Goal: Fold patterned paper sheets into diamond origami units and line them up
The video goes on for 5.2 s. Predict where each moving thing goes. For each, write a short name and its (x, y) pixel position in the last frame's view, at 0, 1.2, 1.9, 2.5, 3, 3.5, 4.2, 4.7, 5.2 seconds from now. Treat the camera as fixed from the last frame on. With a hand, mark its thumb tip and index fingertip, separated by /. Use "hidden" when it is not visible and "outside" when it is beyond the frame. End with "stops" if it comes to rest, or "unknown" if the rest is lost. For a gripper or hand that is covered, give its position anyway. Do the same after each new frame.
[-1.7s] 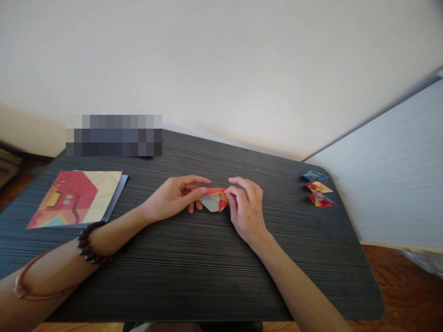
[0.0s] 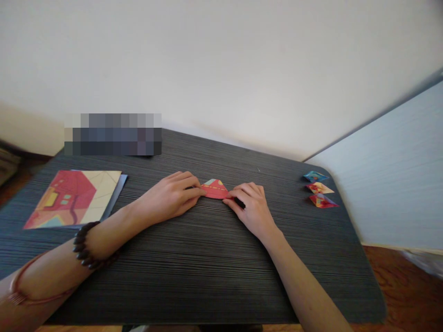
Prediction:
left hand: (198, 196)/(205, 197) (203, 193)/(203, 193) (202, 191)/(200, 189) (201, 190)/(201, 188) (200, 190)/(201, 189) (200, 190)/(201, 188) (200, 190)/(201, 188) (201, 191)/(201, 188) (208, 196)/(209, 188)
right hand: (226, 200)/(226, 198) (230, 196)/(230, 197) (231, 195)/(232, 193) (221, 197)/(229, 188) (213, 195)/(223, 182) (232, 198)/(235, 185) (240, 199)/(241, 186) (229, 195)/(232, 186) (223, 196)/(224, 195)

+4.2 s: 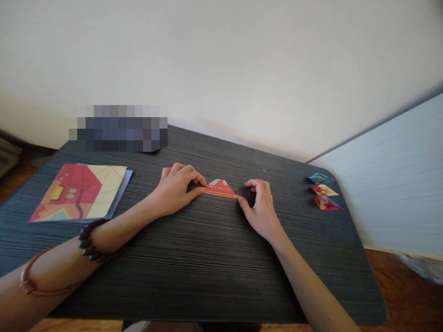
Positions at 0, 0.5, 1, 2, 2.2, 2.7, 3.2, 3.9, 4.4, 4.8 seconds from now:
folded red patterned origami paper: (220, 189) (218, 187) (218, 191) (218, 192) (214, 193) (213, 194) (216, 197) (215, 190) (211, 191) (209, 192)
left hand: (204, 188)/(205, 186) (205, 189)/(205, 187) (212, 195)/(213, 187) (213, 192)/(214, 190) (212, 197)/(213, 195) (205, 190)/(211, 191) (211, 196)/(219, 192) (213, 191)/(212, 189) (214, 196)/(216, 192) (214, 197)/(216, 192)
right hand: (244, 199)/(245, 186) (234, 194)/(237, 185) (228, 195)/(229, 194) (227, 198)/(230, 197) (230, 196)/(230, 197) (231, 198)/(228, 198) (230, 198)/(228, 195) (229, 199)/(228, 197) (232, 197)/(231, 194) (233, 197)/(229, 192)

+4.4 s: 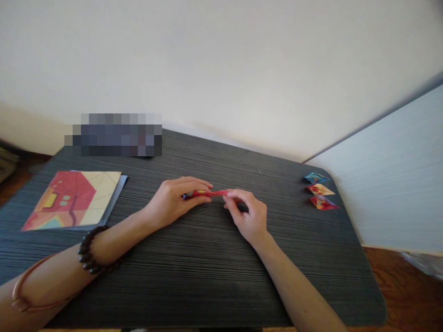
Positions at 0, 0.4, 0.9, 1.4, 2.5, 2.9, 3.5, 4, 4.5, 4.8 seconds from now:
folded red patterned origami paper: (206, 194) (204, 195) (207, 196) (207, 197) (201, 201) (196, 201) (195, 199) (195, 200) (195, 199) (197, 196)
left hand: (209, 199)/(211, 195) (209, 200)/(211, 194) (206, 199)/(212, 196) (207, 199)/(214, 196) (210, 203)/(215, 203) (214, 204)/(214, 203) (214, 203)/(212, 204) (214, 204)/(216, 204) (214, 204)/(212, 203) (213, 201)/(212, 197)
right hand: (227, 200)/(226, 196) (228, 199)/(224, 194) (224, 199)/(221, 198) (225, 199)/(219, 198) (219, 204)/(221, 197) (222, 205)/(217, 203) (222, 208)/(216, 206) (225, 203)/(219, 211) (219, 207)/(217, 212) (223, 203)/(221, 207)

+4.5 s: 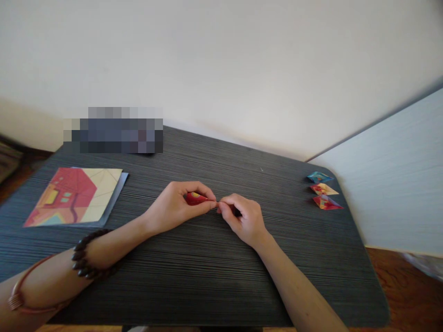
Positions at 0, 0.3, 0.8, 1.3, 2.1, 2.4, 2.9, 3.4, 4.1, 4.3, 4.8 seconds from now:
folded red patterned origami paper: (197, 198) (199, 195) (200, 195) (212, 194) (219, 196) (220, 197) (220, 197) (225, 201) (230, 199) stops
left hand: (216, 203)/(213, 202) (214, 200)/(214, 197) (214, 201)/(214, 195) (212, 199)/(213, 195) (208, 194)/(206, 192) (208, 195)/(208, 192) (205, 196)/(210, 192) (207, 193)/(209, 191) (207, 198)/(211, 195) (209, 195)/(212, 194) (210, 200)/(214, 196)
right hand: (220, 207)/(218, 211) (225, 203)/(222, 207) (225, 204)/(222, 208) (224, 202)/(223, 196) (224, 205)/(218, 198) (225, 204)/(218, 200) (226, 204)/(217, 200) (224, 205)/(218, 199) (226, 202)/(225, 190) (226, 201)/(224, 190) (225, 205)/(220, 195)

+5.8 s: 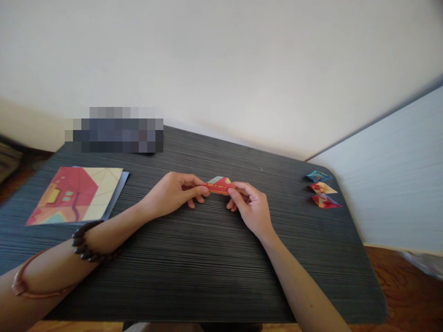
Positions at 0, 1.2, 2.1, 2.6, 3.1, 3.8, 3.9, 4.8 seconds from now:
folded red patterned origami paper: (220, 186) (219, 179) (219, 180) (218, 181) (215, 183) (214, 195) (213, 196) (214, 202)
left hand: (211, 191)/(209, 193) (208, 184)/(205, 187) (209, 185)/(208, 187) (207, 182)/(209, 181) (207, 183)/(211, 171) (210, 187)/(215, 177) (211, 186)/(215, 176) (212, 192)/(215, 185)
right hand: (230, 191)/(227, 185) (239, 188)/(230, 189) (236, 187)/(228, 189) (234, 189)/(227, 195) (226, 200)/(220, 203) (216, 210)/(217, 191) (216, 208)/(216, 191) (216, 209)/(216, 195)

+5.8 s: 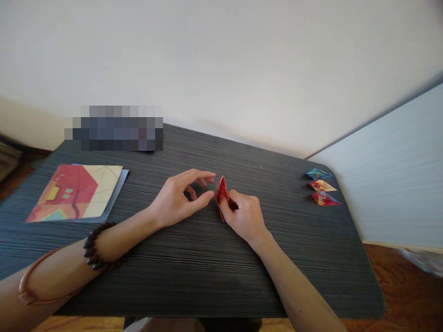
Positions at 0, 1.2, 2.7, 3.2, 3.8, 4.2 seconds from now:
folded red patterned origami paper: (222, 196) (214, 201) (214, 199) (216, 196) stops
left hand: (213, 194)/(217, 178) (206, 194)/(207, 195) (211, 200)/(218, 187) (210, 193)/(221, 181) (212, 193)/(220, 182) (214, 195)/(221, 185)
right hand: (221, 197)/(226, 210) (221, 200)/(228, 214) (223, 201)/(221, 183) (226, 200)/(219, 189) (226, 198)/(219, 188) (224, 198)/(225, 181)

